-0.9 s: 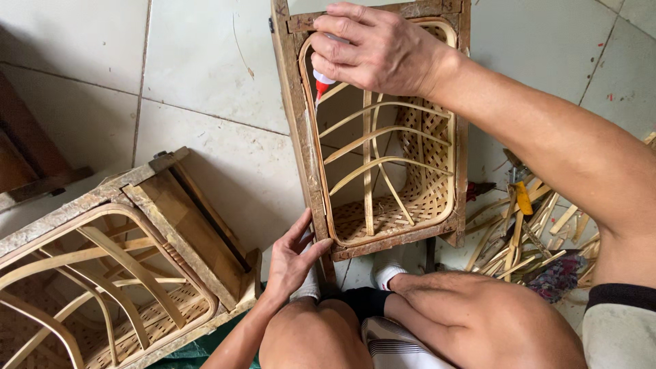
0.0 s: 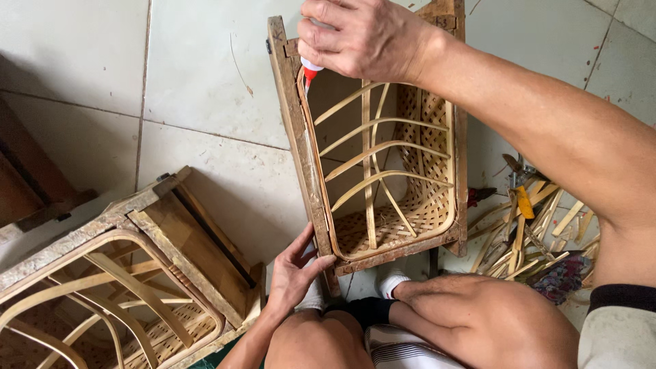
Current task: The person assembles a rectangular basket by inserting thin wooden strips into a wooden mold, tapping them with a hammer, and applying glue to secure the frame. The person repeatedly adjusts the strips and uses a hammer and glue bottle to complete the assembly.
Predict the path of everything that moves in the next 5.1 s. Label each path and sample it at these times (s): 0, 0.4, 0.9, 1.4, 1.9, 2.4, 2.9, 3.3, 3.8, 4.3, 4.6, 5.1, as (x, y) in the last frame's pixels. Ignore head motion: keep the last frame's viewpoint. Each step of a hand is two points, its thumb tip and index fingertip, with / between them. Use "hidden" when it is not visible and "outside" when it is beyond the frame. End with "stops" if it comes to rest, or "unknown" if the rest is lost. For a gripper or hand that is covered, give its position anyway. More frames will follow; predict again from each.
small white glue bottle with red nozzle: (312, 65) (315, 32) (372, 68) (379, 63) (415, 59) (416, 61) (456, 58) (464, 96) (447, 132) (446, 172) (446, 188) (442, 204)
wooden mold holding a woven basket with bracing strips: (377, 152) (372, 154) (366, 155) (366, 155) (360, 159) (355, 157) (352, 155) (347, 156) (342, 154) (334, 151) stops
left hand: (331, 260)/(311, 222) (330, 261)/(312, 224) (326, 262)/(309, 221) (324, 261)/(310, 221) (321, 263)/(306, 224) (317, 266)/(301, 228) (315, 268)/(299, 230) (311, 269)/(297, 233) (305, 269)/(291, 236) stops
right hand: (315, 41)/(314, 36) (325, 7)/(325, 3) (379, 76)/(389, 52) (392, 63)/(394, 47) (429, 64)/(434, 50) (435, 63)/(438, 47) (467, 63)/(479, 49) (456, 114)/(472, 95) (454, 132)/(442, 141) (453, 174)/(438, 178) (453, 191)/(438, 193) (450, 207)/(435, 208)

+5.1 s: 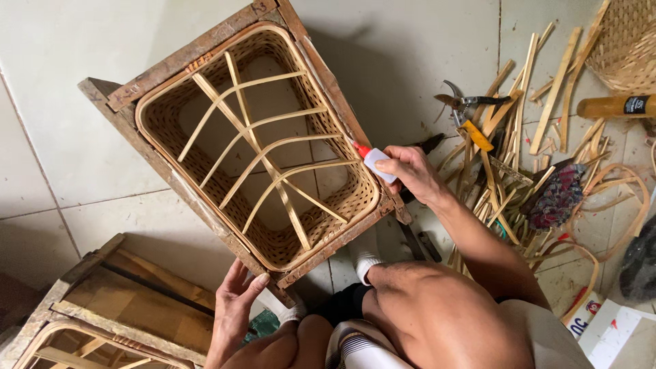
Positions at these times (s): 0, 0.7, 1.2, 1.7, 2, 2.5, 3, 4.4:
small white glue bottle with red nozzle: (377, 163) (402, 211) (393, 215) (387, 209) (376, 216) (371, 217) (353, 227) (394, 39)
wooden mold holding a woven basket with bracing strips: (256, 147) (249, 142) (245, 150) (248, 149) (251, 148) (260, 145) (269, 144) (272, 135)
left hand: (264, 278)/(249, 250) (262, 280)/(250, 251) (274, 283)/(249, 250) (274, 278)/(244, 247) (275, 275)/(245, 245) (277, 271)/(246, 241) (277, 267)/(245, 236) (118, 131)/(143, 124)
right hand: (381, 164)/(376, 169) (402, 212)/(399, 214) (405, 221)/(398, 199) (398, 210)/(390, 195) (392, 212)/(380, 201) (387, 215)/(376, 203) (370, 224)/(357, 211) (385, 49)/(396, 36)

